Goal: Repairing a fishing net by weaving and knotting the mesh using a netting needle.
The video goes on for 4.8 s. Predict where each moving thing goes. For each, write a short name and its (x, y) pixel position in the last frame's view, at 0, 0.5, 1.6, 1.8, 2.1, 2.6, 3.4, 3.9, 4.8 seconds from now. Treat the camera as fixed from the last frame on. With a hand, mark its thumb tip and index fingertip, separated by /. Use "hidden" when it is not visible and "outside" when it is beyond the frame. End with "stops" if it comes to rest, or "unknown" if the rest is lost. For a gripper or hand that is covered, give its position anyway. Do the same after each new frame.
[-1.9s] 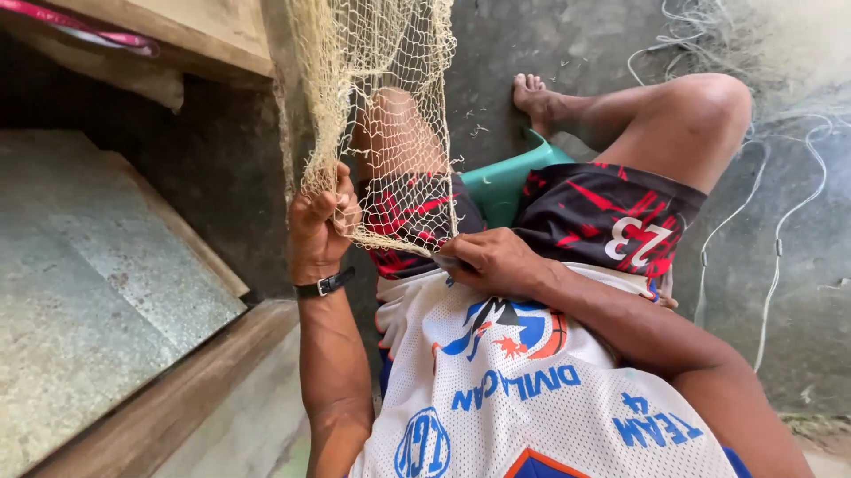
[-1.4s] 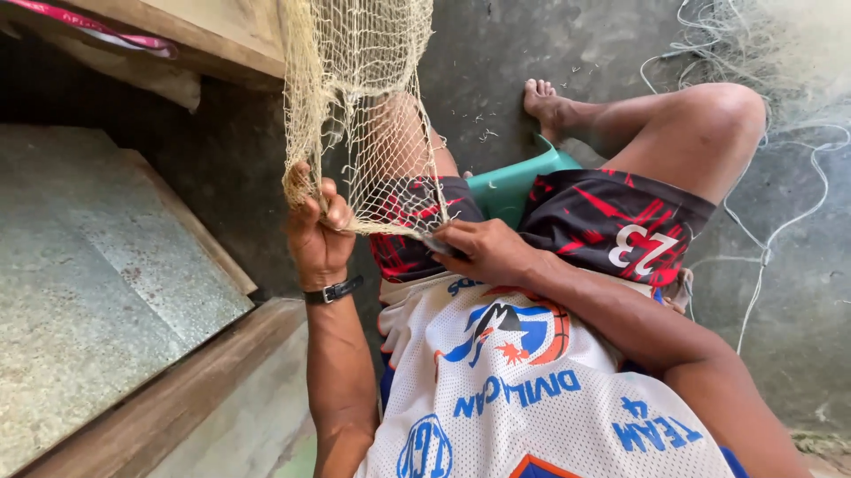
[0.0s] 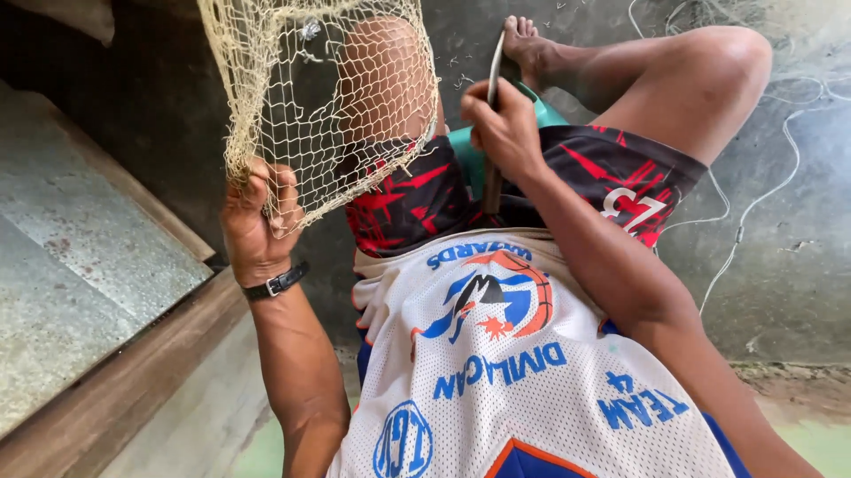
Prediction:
beige fishing net: (326, 93) (336, 77) (539, 97) (541, 92) (543, 97) (537, 99) (541, 93) (543, 97) (537, 88)
knife with brown handle: (493, 119) (498, 131) (624, 214) (623, 210) (631, 209) (657, 197) (616, 172) (614, 179) (567, 234)
left hand: (258, 181)/(264, 177) (247, 169)/(239, 153) (481, 162)/(470, 148) (481, 125)/(474, 124) (477, 139)/(480, 126) (485, 156)/(474, 146) (484, 155)/(470, 140) stops
right hand: (465, 100)/(469, 105) (467, 112)/(473, 101) (625, 156)/(629, 156) (626, 154)/(631, 154) (619, 167)/(629, 166) (621, 171)/(629, 163) (576, 160)/(582, 143) (569, 164)/(571, 145) (548, 197)/(545, 234)

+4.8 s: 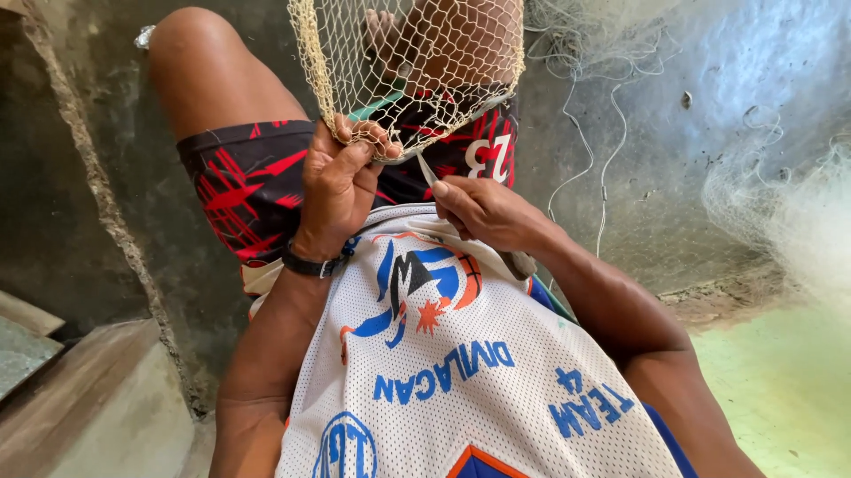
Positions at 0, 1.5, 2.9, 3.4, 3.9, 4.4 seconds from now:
beige fishing net: (406, 69) (411, 80) (432, 66) (426, 86) (436, 93) (436, 92)
knife with brown handle: (465, 215) (444, 193) (503, 136) (509, 173) (501, 185) (478, 227)
left hand: (368, 144)/(344, 136) (383, 142)/(360, 138) (407, 135)/(412, 131) (382, 115)/(387, 116) (425, 151)/(417, 137) (436, 165)/(417, 136)
right hand: (439, 181)/(444, 220) (432, 154)/(422, 195) (474, 130)/(481, 99) (483, 178)/(490, 159) (462, 191)/(469, 177) (450, 208)/(451, 194)

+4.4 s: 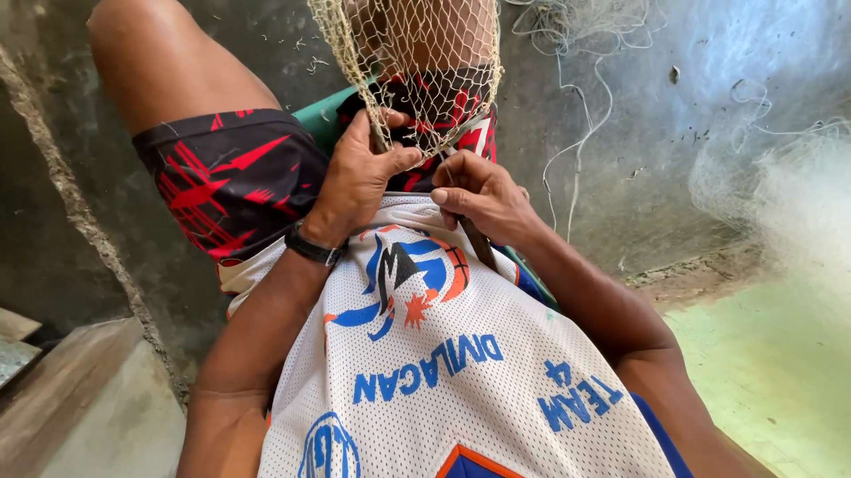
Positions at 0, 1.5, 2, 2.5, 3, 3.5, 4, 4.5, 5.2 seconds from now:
beige fishing net: (415, 73) (411, 65) (410, 72) (413, 67) (408, 62) (410, 62) (416, 63) (433, 63) (436, 62)
knife with brown handle: (464, 216) (438, 143) (450, 125) (435, 126) (434, 125) (441, 127) (471, 163) (480, 173) (479, 186)
left hand: (418, 152)/(397, 121) (401, 145)/(408, 129) (393, 123)/(395, 121) (402, 122)/(408, 130) (421, 134)/(419, 128) (408, 139)/(413, 125) (442, 147)/(426, 119) (444, 145)/(440, 122) (456, 140)/(456, 135)
right hand: (434, 198)/(435, 182) (419, 157)/(438, 141) (441, 136)/(451, 132) (429, 140)/(439, 134) (420, 146)/(442, 132) (436, 138)/(453, 141) (455, 124)/(455, 150) (462, 130)/(458, 156) (470, 138)/(457, 166)

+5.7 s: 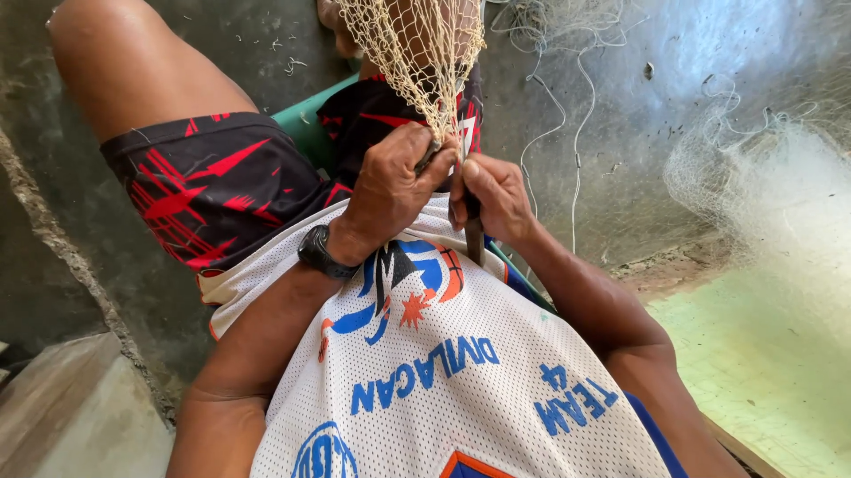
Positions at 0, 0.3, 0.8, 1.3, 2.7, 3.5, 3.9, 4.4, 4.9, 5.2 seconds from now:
beige fishing net: (420, 64) (410, 54) (406, 64) (403, 67) (416, 74) (404, 65) (402, 66) (397, 74) (407, 81) (407, 84)
knife with brown handle: (472, 206) (500, 196) (523, 134) (549, 128) (474, 192) (544, 163) (493, 142) (485, 114) (499, 153) (480, 199)
left hand: (453, 147)/(445, 151) (430, 134)/(430, 132) (404, 136)/(409, 126) (397, 154)/(405, 122) (448, 161)/(437, 131) (405, 145)/(401, 124) (401, 129)/(397, 125) (387, 133)/(387, 131) (409, 154)/(418, 154) (405, 151)/(418, 153)
right hand: (466, 166)/(450, 197) (500, 165)/(484, 194) (505, 108)/(506, 109) (528, 114)/(537, 101) (462, 156)/(459, 199) (588, 96)/(539, 120) (450, 134)/(457, 132) (465, 111)/(473, 115) (462, 151)/(468, 142) (463, 181)/(460, 189)

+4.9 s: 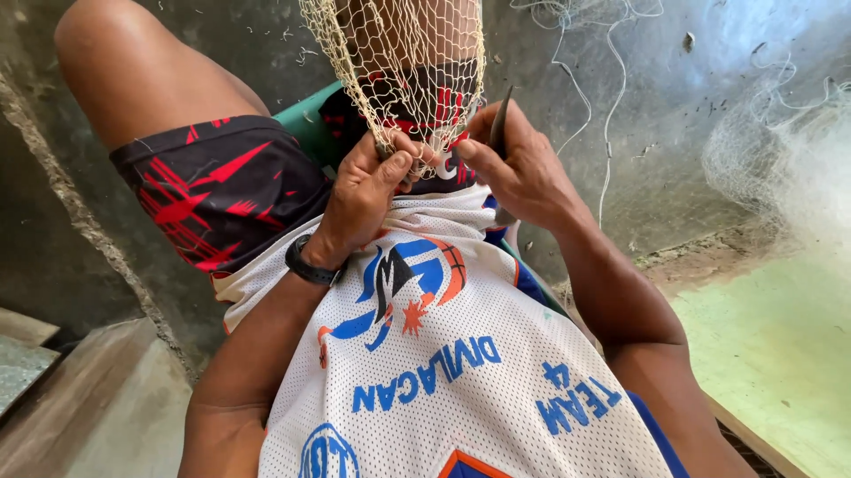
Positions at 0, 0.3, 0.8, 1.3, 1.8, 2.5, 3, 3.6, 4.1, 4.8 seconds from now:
knife with brown handle: (500, 149) (482, 196) (471, 150) (460, 145) (483, 160) (489, 178) (469, 156) (471, 181) (456, 250) (478, 146)
left hand: (406, 153)/(416, 152) (402, 150)/(415, 151) (428, 159)/(422, 138) (419, 156)/(429, 138) (434, 163)/(437, 148) (443, 162)/(448, 154) (447, 166)/(451, 159) (451, 167)/(455, 159) (438, 150)/(443, 146) (415, 135)/(416, 125)
right hand: (460, 148)/(468, 137) (463, 179)/(462, 186) (465, 156)/(469, 158) (455, 158)/(466, 153) (449, 164)/(454, 150) (463, 162)/(462, 161) (459, 166)/(475, 171) (470, 162)/(465, 201) (451, 241)/(457, 273) (442, 170)/(464, 146)

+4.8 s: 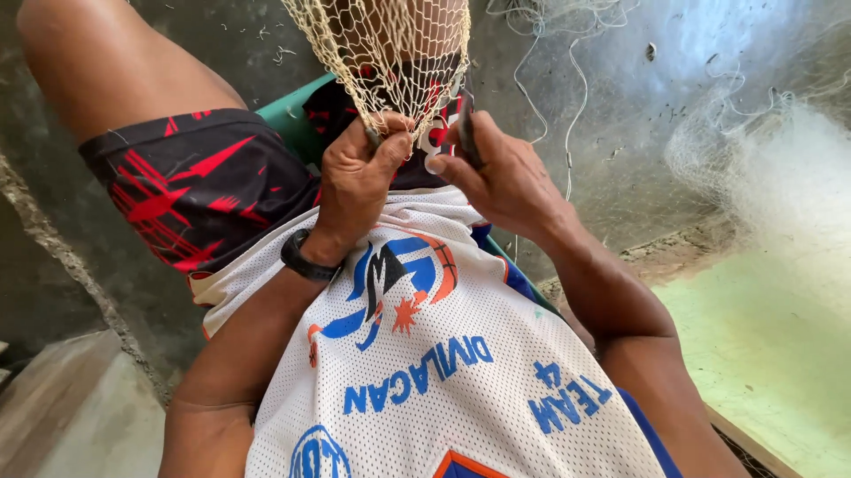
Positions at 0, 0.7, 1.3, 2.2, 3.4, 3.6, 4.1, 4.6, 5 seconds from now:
beige fishing net: (392, 64) (397, 67) (403, 71) (403, 53) (384, 56) (387, 58) (390, 60) (384, 49) (370, 39)
knife with brown handle: (469, 143) (451, 148) (470, 182) (559, 112) (421, 146) (424, 151) (447, 182) (548, 128) (490, 94)
left hand: (408, 131)/(408, 121) (432, 148)/(435, 134) (442, 157)/(441, 141) (400, 134)/(415, 118) (387, 143)/(401, 140) (391, 142)/(408, 143) (405, 147)/(410, 145) (366, 121)/(366, 123) (361, 124)/(366, 119)
right hand: (434, 167)/(455, 143) (448, 134)/(449, 173) (465, 150)/(450, 162) (539, 72)/(553, 70) (412, 131)/(426, 173) (418, 129)/(424, 184) (432, 139)/(425, 181) (585, 56)/(542, 91) (459, 41)/(479, 35)

